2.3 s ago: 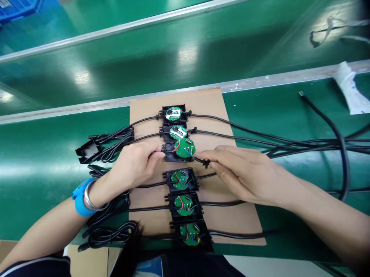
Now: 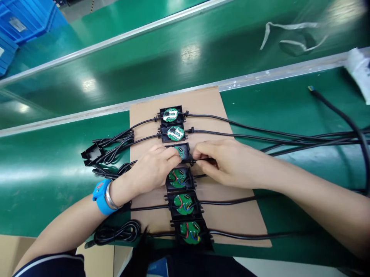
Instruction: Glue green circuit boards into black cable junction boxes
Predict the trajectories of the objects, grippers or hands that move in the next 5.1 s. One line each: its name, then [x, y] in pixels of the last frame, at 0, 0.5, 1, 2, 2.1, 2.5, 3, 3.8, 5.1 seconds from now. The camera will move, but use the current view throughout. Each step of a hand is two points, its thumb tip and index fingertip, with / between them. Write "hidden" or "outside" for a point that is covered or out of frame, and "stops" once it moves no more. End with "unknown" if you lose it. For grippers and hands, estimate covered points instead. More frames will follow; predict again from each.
left hand: [171, 162]/[177, 164] [174, 165]/[178, 163] [173, 165]/[185, 154] [161, 156]/[162, 157] [161, 156]/[162, 157] [161, 157]/[161, 160] [155, 136]/[157, 135] [159, 135]/[158, 137] [169, 139]/[168, 142]
right hand: [202, 160]/[198, 162] [197, 152]/[200, 158] [199, 151]/[196, 156] [179, 152]/[184, 158] [180, 152]/[184, 156] [166, 169]/[171, 160] [197, 131]/[190, 124] [185, 135]/[175, 137] [193, 136]/[186, 132]

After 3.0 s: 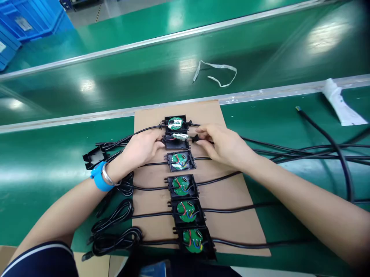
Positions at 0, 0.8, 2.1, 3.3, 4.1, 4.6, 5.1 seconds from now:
left hand: [161, 141]/[162, 141] [165, 141]/[163, 143] [174, 145]/[172, 148] [173, 147]/[181, 140] [157, 141]/[159, 143] [157, 133]/[158, 129] [160, 120]/[158, 126]
right hand: [202, 139]/[195, 132] [191, 143]/[180, 143] [197, 144]/[190, 140] [191, 138]/[191, 141] [173, 148]/[169, 141] [179, 142]/[173, 139] [199, 118]/[188, 119]

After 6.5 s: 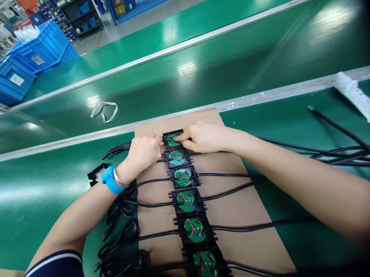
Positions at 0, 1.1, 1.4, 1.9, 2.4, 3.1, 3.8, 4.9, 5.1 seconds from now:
black junction box with green circuit board and cables: [173, 140] [179, 139] [179, 140] [178, 141] [179, 140] [179, 142] [180, 141] [169, 148] [170, 152]
left hand: [159, 142]/[158, 144] [170, 146]/[177, 146] [168, 149]/[179, 148] [168, 150]/[179, 148] [169, 148]/[181, 144] [170, 148]/[180, 142] [172, 148]/[179, 143] [159, 146]/[160, 150] [160, 155]/[162, 155]
right hand: [184, 141]/[174, 143] [196, 142]/[181, 138] [195, 139]/[192, 142] [189, 135]/[192, 141] [190, 139]/[188, 141] [188, 139]/[187, 142] [188, 137]/[185, 140] [168, 151]/[171, 150] [170, 161]/[171, 158]

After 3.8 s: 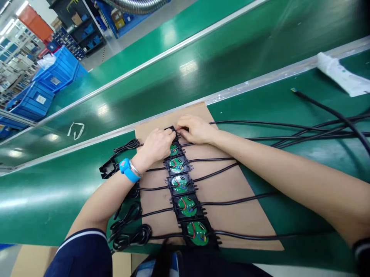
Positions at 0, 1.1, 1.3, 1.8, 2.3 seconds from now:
black junction box with green circuit board and cables: [172, 135] [163, 142] stops
left hand: [167, 142]/[174, 137] [157, 142]/[158, 145] [157, 149]/[160, 149] [163, 169]/[166, 167] [157, 249]/[153, 196]
right hand: [180, 131]/[178, 134] [163, 144]/[168, 144] [164, 152]/[168, 151] [173, 170]/[172, 166] [211, 223]/[197, 190]

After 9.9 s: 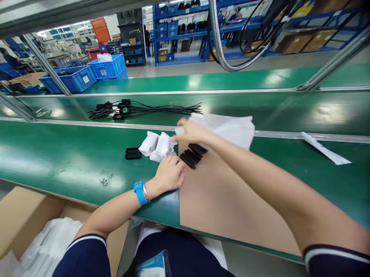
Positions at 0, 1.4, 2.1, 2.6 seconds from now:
white foam wrapping sheet: [214, 131] [186, 131] [170, 134] [152, 133]
left hand: [183, 173]/[184, 166] [148, 145]/[142, 134] [120, 133]/[125, 133] [102, 143]/[108, 140]
right hand: [169, 138]/[174, 136] [159, 129]/[158, 126] [131, 137]/[136, 135] [108, 140]/[110, 142]

